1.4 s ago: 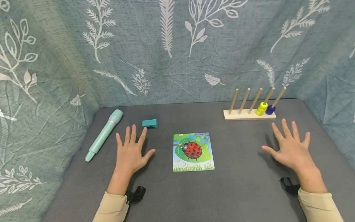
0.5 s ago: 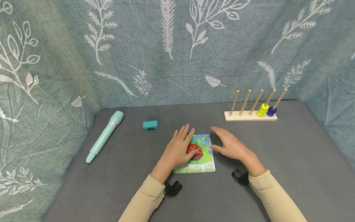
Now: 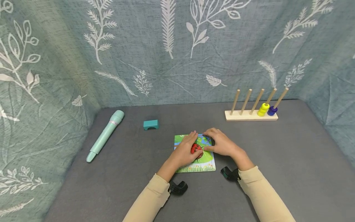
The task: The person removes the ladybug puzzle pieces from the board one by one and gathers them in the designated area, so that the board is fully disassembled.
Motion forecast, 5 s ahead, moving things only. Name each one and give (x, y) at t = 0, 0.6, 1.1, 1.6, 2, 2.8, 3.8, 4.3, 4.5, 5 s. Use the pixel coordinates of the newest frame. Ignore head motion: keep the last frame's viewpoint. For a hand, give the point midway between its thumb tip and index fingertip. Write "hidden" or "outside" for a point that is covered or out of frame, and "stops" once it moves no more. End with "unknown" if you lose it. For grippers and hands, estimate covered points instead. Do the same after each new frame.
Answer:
blue and green corner puzzle piece: (204, 141) (204, 141) (204, 141) (204, 140) (205, 141) (204, 140) (221, 136) (244, 133) (253, 134) (268, 135)
right hand: (195, 140) (195, 142) (196, 144) (196, 143) (196, 141) (197, 139) (215, 134) (236, 131) (244, 131) (259, 133)

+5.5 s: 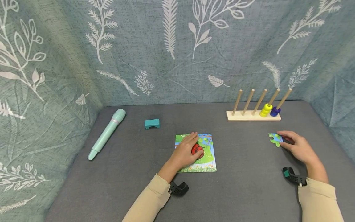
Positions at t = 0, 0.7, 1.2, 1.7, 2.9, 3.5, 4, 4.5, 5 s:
right hand: (267, 136) (268, 135) (268, 131) (257, 130) (196, 138) (190, 141) stops

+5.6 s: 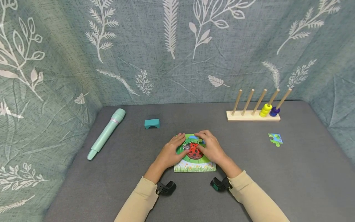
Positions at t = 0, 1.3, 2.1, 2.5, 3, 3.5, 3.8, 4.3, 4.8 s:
blue, green and red edge puzzle piece: (194, 140) (206, 135) (242, 134) (254, 136) stops
right hand: (188, 139) (200, 133) (235, 132) (245, 134) (247, 136) (248, 135) (246, 132) (240, 132) (223, 137)

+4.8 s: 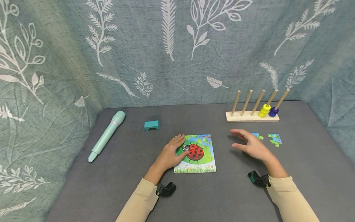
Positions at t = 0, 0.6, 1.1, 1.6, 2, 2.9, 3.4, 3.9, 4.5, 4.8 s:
green corner puzzle piece with ladybug eye: hidden hidden (181, 142) (181, 142) (181, 142) (182, 143) (183, 142) (193, 138) (223, 135) (232, 136)
right hand: (222, 137) (195, 142) (180, 143) (177, 146) (178, 143) (177, 141) (178, 140) (188, 137) (217, 134) (226, 135)

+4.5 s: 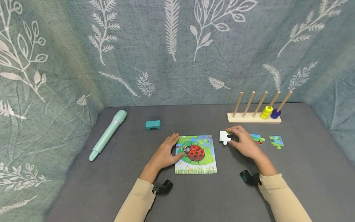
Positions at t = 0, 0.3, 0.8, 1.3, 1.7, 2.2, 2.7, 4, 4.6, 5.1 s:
green corner puzzle piece with ladybug eye: (225, 136) (234, 137) (237, 138) stops
light green and red edge puzzle piece: (205, 154) (205, 154) (205, 154) (205, 154) (205, 154) (205, 154) (205, 154) (206, 152) (213, 150) (247, 149)
right hand: (218, 135) (227, 136) (230, 136) (230, 135) (220, 137) (201, 150) (200, 152) (200, 151) (209, 148) (240, 148)

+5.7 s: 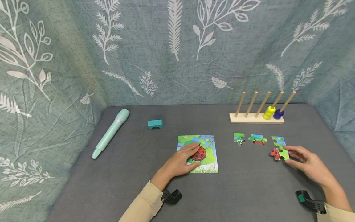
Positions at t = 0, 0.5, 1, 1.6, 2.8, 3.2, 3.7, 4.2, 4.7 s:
right hand: (273, 152) (276, 155) (277, 154) (278, 152) (226, 150) (202, 150) (191, 151) stops

